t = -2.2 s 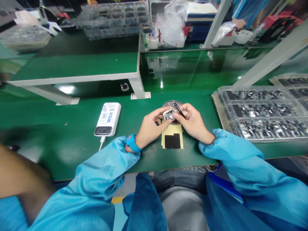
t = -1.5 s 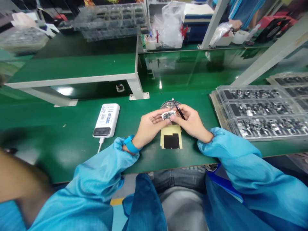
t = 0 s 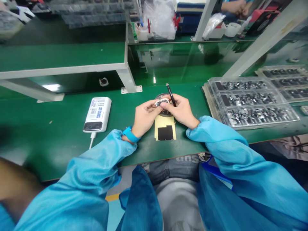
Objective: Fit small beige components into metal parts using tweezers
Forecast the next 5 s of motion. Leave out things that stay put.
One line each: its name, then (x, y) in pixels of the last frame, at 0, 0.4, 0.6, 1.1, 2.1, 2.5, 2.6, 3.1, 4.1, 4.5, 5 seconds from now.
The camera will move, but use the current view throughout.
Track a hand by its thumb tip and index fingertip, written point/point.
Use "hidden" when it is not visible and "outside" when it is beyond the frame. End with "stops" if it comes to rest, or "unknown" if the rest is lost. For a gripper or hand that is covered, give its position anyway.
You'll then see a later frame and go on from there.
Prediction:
black tweezers: (171, 95) (176, 96) (175, 90) (174, 85) (170, 106) (174, 102) (177, 97) (175, 94) stops
small white and silver metal part: (162, 103) (165, 98) (173, 92) (171, 97) (162, 98) (173, 101) (177, 100) (190, 99) (208, 40) stops
left hand: (165, 107)/(163, 101) (167, 108)/(163, 105) (168, 106)/(164, 104) (166, 101)/(162, 98) (160, 111)/(162, 108) (158, 109)/(160, 106) (157, 108)/(158, 105) (159, 102)/(159, 96) (159, 87)/(160, 83) stops
right hand: (160, 104)/(163, 101) (161, 104)/(166, 104) (161, 101)/(166, 102) (160, 98)/(164, 96) (166, 108)/(164, 106) (166, 105)/(167, 105) (170, 99)/(170, 101) (172, 97)/(175, 98) (172, 99)/(172, 98) stops

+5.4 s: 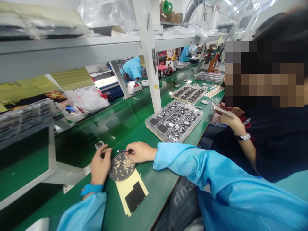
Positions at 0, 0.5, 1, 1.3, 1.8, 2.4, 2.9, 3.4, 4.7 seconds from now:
black tweezers: (127, 151) (127, 148) (126, 139) (123, 145) (122, 146) (123, 145) (124, 145) (122, 147) (120, 159)
right hand: (128, 157)/(127, 155) (122, 151)/(122, 152) (125, 141)/(121, 147) (124, 147)/(125, 157) (122, 149)/(125, 158) (123, 147)/(125, 157) (124, 147)/(125, 156) (122, 150)/(124, 157) (118, 164)/(122, 167)

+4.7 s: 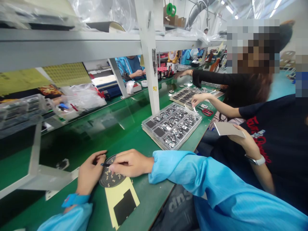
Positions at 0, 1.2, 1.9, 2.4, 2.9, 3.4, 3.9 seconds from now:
black tweezers: (111, 165) (107, 169) (104, 171) (104, 171) (104, 171) (109, 171) (107, 172)
right hand: (108, 170)/(112, 173) (106, 174)/(114, 175) (104, 178)/(119, 175) (105, 178)/(118, 176) (104, 178)/(119, 176) (107, 177)/(123, 175) (107, 178)/(124, 175)

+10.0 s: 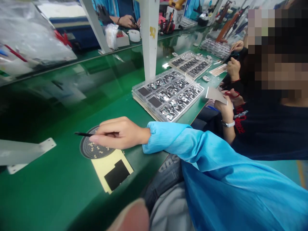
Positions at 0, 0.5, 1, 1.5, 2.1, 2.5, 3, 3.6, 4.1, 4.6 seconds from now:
black tweezers: (88, 135) (87, 134) (90, 131) (97, 130) (100, 144) (94, 164) (104, 145) (109, 145) (107, 145) (106, 145)
right hand: (90, 139)/(97, 142) (88, 140)/(101, 142) (92, 138)/(104, 141) (99, 139)/(109, 140) (98, 152)/(105, 160) (95, 173)/(104, 177) (95, 142)/(104, 156) (94, 135)/(106, 150) (90, 139)/(96, 154) (90, 140)/(97, 155)

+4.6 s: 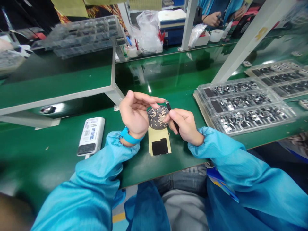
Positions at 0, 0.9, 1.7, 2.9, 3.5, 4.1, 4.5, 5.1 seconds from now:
right hand: (169, 110)/(164, 123) (170, 119)/(167, 129) (169, 121)/(166, 128) (172, 123)/(172, 126) (170, 121)/(170, 121) (170, 118)/(167, 117) (171, 115)/(167, 114) (171, 110)/(168, 109)

